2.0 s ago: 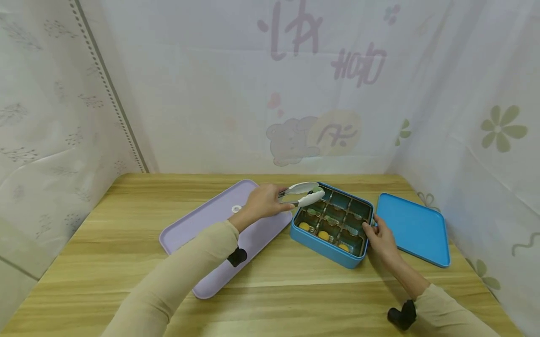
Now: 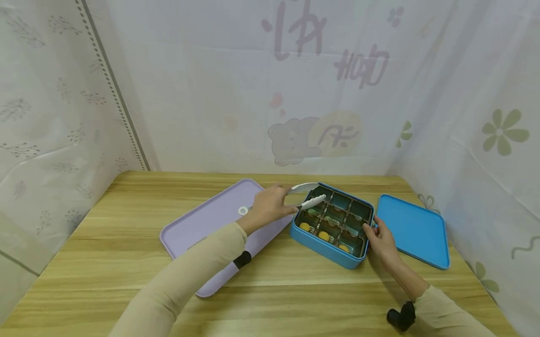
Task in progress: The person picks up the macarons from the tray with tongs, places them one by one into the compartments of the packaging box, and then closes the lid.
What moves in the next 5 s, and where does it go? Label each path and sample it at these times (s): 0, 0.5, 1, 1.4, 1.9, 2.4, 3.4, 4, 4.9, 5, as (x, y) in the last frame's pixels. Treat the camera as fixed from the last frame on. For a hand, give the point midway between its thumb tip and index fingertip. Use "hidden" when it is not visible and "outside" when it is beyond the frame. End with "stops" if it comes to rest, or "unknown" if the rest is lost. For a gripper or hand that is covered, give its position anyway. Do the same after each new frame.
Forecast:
white-tipped metal tongs: (289, 200) (249, 205) (234, 216) (236, 217) (237, 217) (245, 209) (304, 203) (309, 205) (301, 201) (284, 196)
green macaron: hidden (274, 209) (274, 209) (274, 209) (274, 206) (281, 197) (337, 196) (338, 199) (338, 204) (337, 205)
left hand: (289, 200) (251, 204) (234, 215) (238, 217) (239, 216) (247, 210) (305, 203) (310, 208) (300, 200) (284, 194)

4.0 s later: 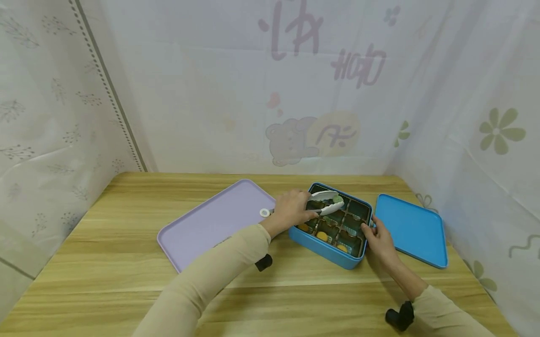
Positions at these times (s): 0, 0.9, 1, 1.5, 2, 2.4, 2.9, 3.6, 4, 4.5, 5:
white-tipped metal tongs: (307, 205) (299, 201) (282, 197) (187, 200) (128, 223) (125, 229) (127, 229) stops
left hand: (308, 209) (298, 200) (282, 195) (188, 194) (125, 216) (120, 222) unknown
right hand: (365, 219) (365, 217) (364, 218) (365, 218) (364, 216) (363, 216) (379, 216) (444, 241) (447, 250) (442, 252) (441, 252)

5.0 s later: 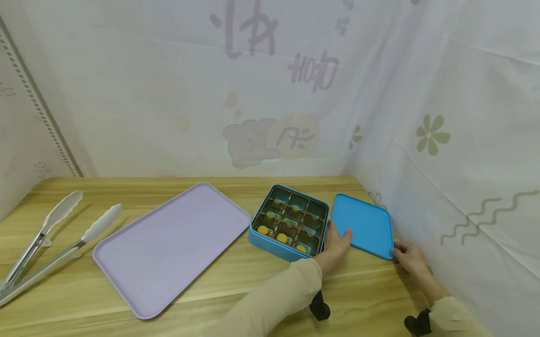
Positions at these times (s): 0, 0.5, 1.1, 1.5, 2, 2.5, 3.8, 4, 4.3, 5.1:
blue square box lid: (363, 226) (368, 228) (374, 216) (358, 208) (347, 198) (341, 193) (306, 210) (302, 210) (298, 213) (294, 215)
left hand: (335, 225) (342, 226) (337, 213) (319, 205) (300, 193) (288, 187) (267, 198) (265, 199) (262, 201) (258, 203)
right hand: (389, 248) (398, 250) (406, 242) (390, 231) (376, 220) (367, 216) (336, 216) (331, 218) (326, 222) (320, 225)

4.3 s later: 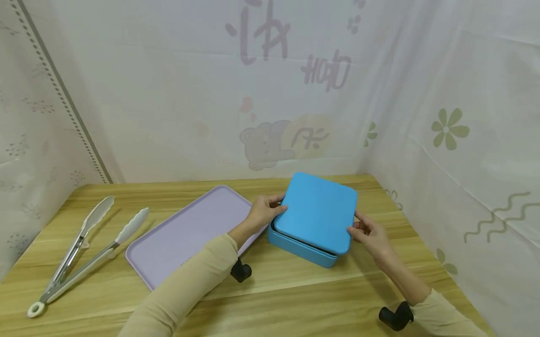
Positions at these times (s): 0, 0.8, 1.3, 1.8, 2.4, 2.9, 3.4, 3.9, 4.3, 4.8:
right hand: (346, 220) (340, 223) (339, 224) (338, 223) (338, 224) (338, 224) (338, 225) (340, 223) (345, 208) (340, 206)

